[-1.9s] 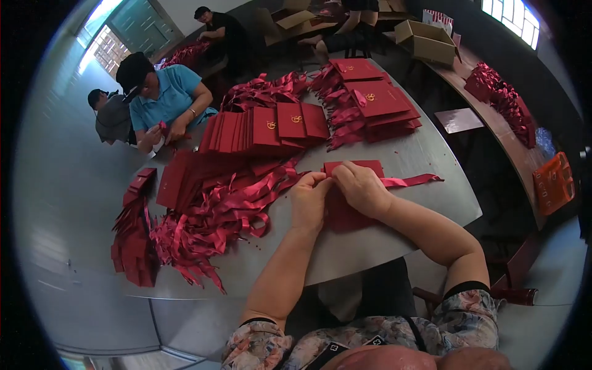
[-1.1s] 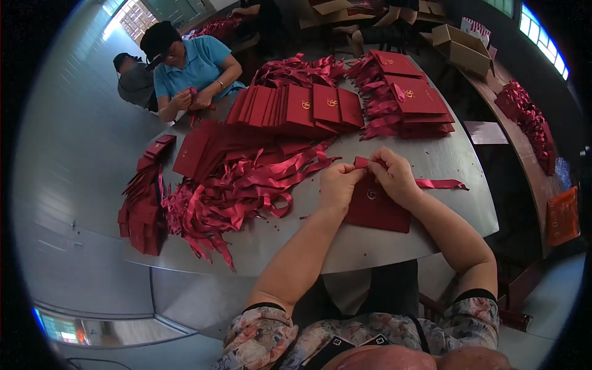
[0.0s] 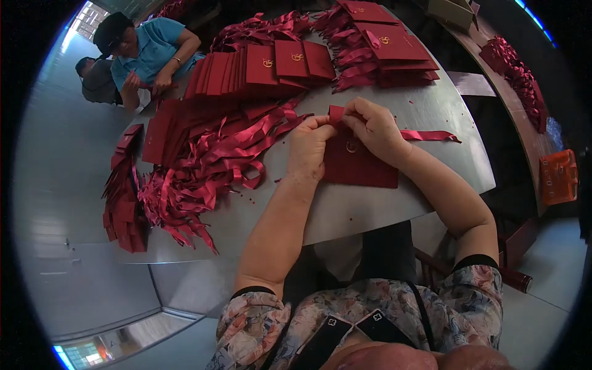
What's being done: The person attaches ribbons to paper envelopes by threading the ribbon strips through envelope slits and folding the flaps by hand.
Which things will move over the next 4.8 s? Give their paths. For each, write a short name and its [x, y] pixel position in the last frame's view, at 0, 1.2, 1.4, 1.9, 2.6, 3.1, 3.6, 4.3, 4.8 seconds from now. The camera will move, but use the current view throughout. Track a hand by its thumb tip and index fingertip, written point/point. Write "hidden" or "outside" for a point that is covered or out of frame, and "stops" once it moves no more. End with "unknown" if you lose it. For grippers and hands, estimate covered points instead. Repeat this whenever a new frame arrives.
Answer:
red paper envelope with gold logo: [361, 155] [374, 156] [376, 158] [368, 156] [360, 146] [361, 148] [336, 111] [349, 122] [346, 125]
red satin ribbon: [421, 135] [425, 135] [430, 135] [354, 131] [384, 120] [359, 130] [340, 106] [347, 106] [341, 108]
left hand: [336, 126]/[336, 118] [341, 130]/[347, 125] [345, 132]/[352, 131] [308, 133]/[310, 139] [304, 120]/[308, 116] [334, 146]/[324, 147] [316, 120]/[313, 118] [324, 126]/[322, 120] [326, 131]/[324, 121]
right hand: [347, 118]/[348, 115] [350, 126]/[350, 123] [351, 131]/[351, 125] [362, 141]/[363, 126] [462, 116]/[452, 103] [367, 140]/[369, 131] [360, 133]/[352, 128] [356, 125]/[355, 119] [351, 133]/[351, 131]

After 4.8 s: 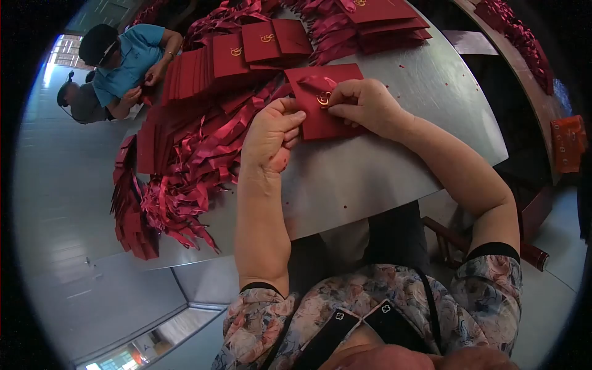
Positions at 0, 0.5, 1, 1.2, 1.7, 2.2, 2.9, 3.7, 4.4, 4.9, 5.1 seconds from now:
red paper envelope with gold logo: [327, 102] [329, 98] [329, 98] [329, 97] [333, 94] [341, 87] [338, 91] [353, 99] [359, 104] stops
red satin ribbon: [318, 83] [321, 78] [322, 76] [321, 72] [324, 75] [332, 75] [333, 75] [363, 89] [374, 86] [353, 76] [360, 83]
left hand: [304, 112]/[301, 102] [309, 116]/[301, 95] [308, 101]/[302, 95] [299, 105]/[299, 94] [312, 106]/[307, 94] [315, 107]/[311, 101] [317, 115]/[319, 98] [332, 123]/[338, 104] [332, 126]/[338, 125] [328, 130]/[334, 128] [316, 128]/[315, 129]
right hand: [334, 110]/[334, 107] [334, 109]/[332, 103] [333, 107]/[330, 101] [331, 107]/[329, 97] [335, 109]/[330, 101] [337, 126]/[335, 118] [340, 116]/[334, 108] [351, 72]/[354, 69] [362, 61]/[365, 61] [360, 61]/[358, 55] [361, 63]/[358, 55]

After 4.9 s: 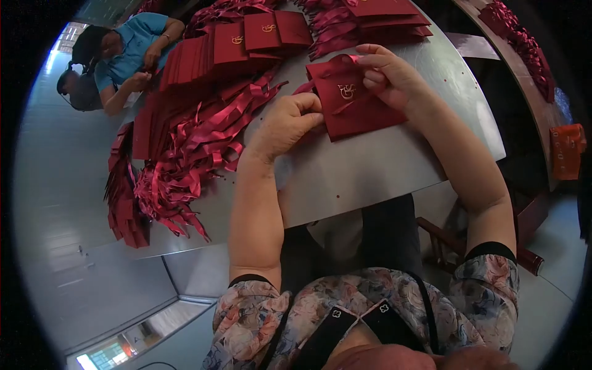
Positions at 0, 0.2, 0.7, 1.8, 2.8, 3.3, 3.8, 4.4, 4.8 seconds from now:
red paper envelope with gold logo: [357, 98] [355, 96] [352, 93] [348, 90] [349, 97] [352, 98] [367, 126] [395, 43] outside
red satin ribbon: [352, 67] [358, 74] [338, 77] [340, 73] [328, 92] [314, 102] [331, 133] [339, 44] outside
left hand: [323, 119]/[330, 118] [311, 117]/[310, 118] [291, 104]/[289, 103] [309, 81]/[308, 80] [274, 121]/[271, 119] [256, 119]/[253, 120] [252, 113]/[254, 111] [256, 106]/[257, 109] [271, 110]/[269, 111]
right hand: [359, 53]/[358, 47] [360, 54]/[357, 47] [352, 56]/[346, 47] [351, 53]/[344, 52] [353, 45]/[338, 60] [353, 50]/[337, 62] [376, 211]/[360, 147] [441, 67]/[427, 42] outside

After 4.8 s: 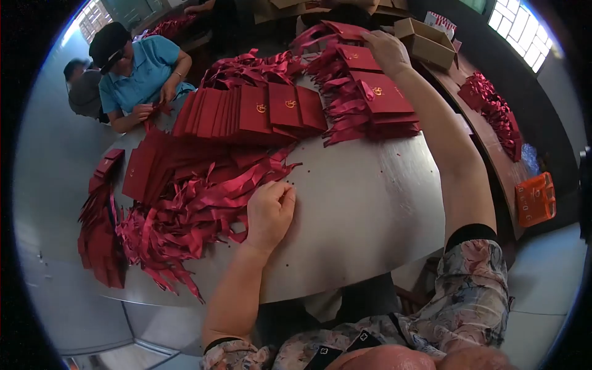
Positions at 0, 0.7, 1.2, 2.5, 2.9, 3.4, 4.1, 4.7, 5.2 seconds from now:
red paper envelope with gold logo: [350, 31] [345, 53] [361, 58] [361, 58] [361, 58] [361, 58] hidden hidden hidden
red satin ribbon: [324, 31] [324, 63] [320, 70] [320, 70] hidden hidden hidden hidden hidden
red paper envelope with gold logo: [312, 109] [312, 109] [302, 102] [343, 194] [343, 194] [341, 187] stops
red satin ribbon: hidden hidden hidden [297, 156] [352, 195] [381, 178] [401, 175] stops
left hand: [292, 191]/[289, 192] [314, 209]/[307, 209] [303, 204]/[301, 203] [290, 191]/[269, 181] [302, 193]/[300, 191] [281, 181]/[281, 178] [298, 178]/[300, 172] [308, 166]/[312, 164] [315, 168]/[322, 160]
right hand: [369, 41]/[363, 34] [348, 65]/[342, 55] [308, 122]/[292, 101] [319, 142]/[309, 133] [397, 167]/[387, 156] [303, 199]/[299, 190] [337, 170]/[337, 163] [340, 168]/[339, 164] [337, 172]/[336, 169]

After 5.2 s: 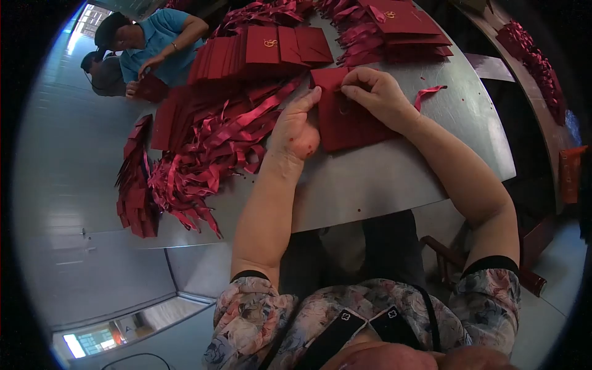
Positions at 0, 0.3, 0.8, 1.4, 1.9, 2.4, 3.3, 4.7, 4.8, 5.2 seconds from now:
red paper envelope with gold logo: [352, 111] [353, 111] [358, 112] [365, 117] [368, 124] [375, 129] [365, 107] [353, 98] stops
red satin ribbon: [421, 96] [418, 93] [421, 95] [420, 93] [420, 95] [422, 95] [377, 90] [347, 82] [347, 82] [342, 80]
left hand: [317, 87]/[327, 79] [319, 87]/[329, 78] [324, 88]/[330, 82] [332, 93]/[332, 90] [334, 100]/[333, 97] [342, 111]/[346, 103] [299, 108]/[301, 109] [322, 105]/[320, 102] [322, 104]/[318, 100] [320, 104]/[318, 94]
right hand: [345, 91]/[346, 89] [345, 92]/[346, 87] [347, 88]/[351, 84] [350, 96]/[351, 90] [346, 100]/[346, 94] [350, 104]/[349, 100] [429, 88]/[423, 78] [383, 47]/[367, 33] [384, 48]/[366, 40] [363, 87]/[354, 83]

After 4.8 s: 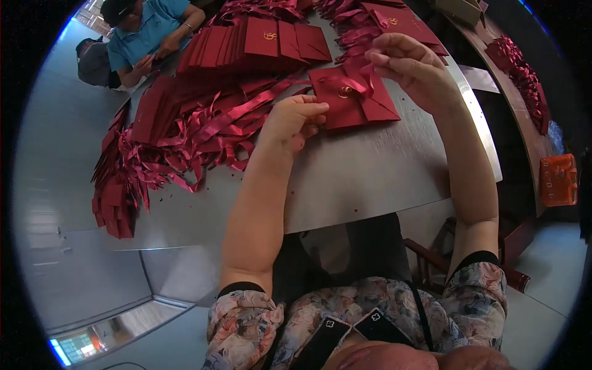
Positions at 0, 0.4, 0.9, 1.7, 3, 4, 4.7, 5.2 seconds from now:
red paper envelope with gold logo: [353, 98] [352, 95] [346, 94] [343, 97] [365, 90] [368, 105] [360, 106] [358, 101]
red satin ribbon: [356, 81] [349, 79] [345, 79] [343, 80] [370, 80] [368, 86] [377, 86] [358, 88]
left hand: [322, 101]/[317, 98] [322, 101]/[318, 91] [320, 102]/[315, 93] [329, 106]/[323, 99] [343, 112]/[342, 110] [345, 121]/[349, 120] [335, 124]/[335, 129] [295, 114]/[292, 113]
right hand: [397, 53]/[381, 43] [369, 88]/[360, 83] [350, 117]/[350, 115] [344, 113]/[344, 116] [356, 123]/[351, 116] [379, 88]/[389, 89] [376, 65]/[377, 67] [366, 81]/[360, 65]

